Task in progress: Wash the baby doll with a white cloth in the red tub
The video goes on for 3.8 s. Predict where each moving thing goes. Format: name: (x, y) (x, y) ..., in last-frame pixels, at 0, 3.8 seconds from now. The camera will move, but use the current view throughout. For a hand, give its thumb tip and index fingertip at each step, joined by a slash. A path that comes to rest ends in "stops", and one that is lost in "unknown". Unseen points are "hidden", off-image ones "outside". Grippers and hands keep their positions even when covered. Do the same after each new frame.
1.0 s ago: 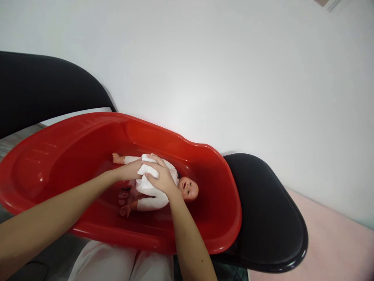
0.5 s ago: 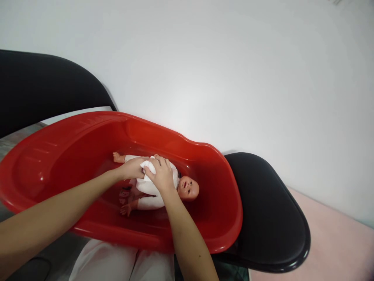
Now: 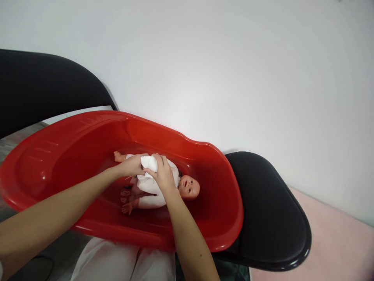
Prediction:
white cloth: (150, 163) (157, 161)
right hand: (146, 166)/(151, 154) (155, 163)/(158, 153)

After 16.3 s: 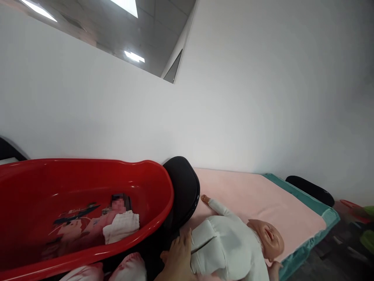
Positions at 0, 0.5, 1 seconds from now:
baby doll with white body: (231, 246) (239, 257) (165, 196)
left hand: (191, 277)/(192, 230) (175, 279)/(184, 245) (87, 231)/(99, 181)

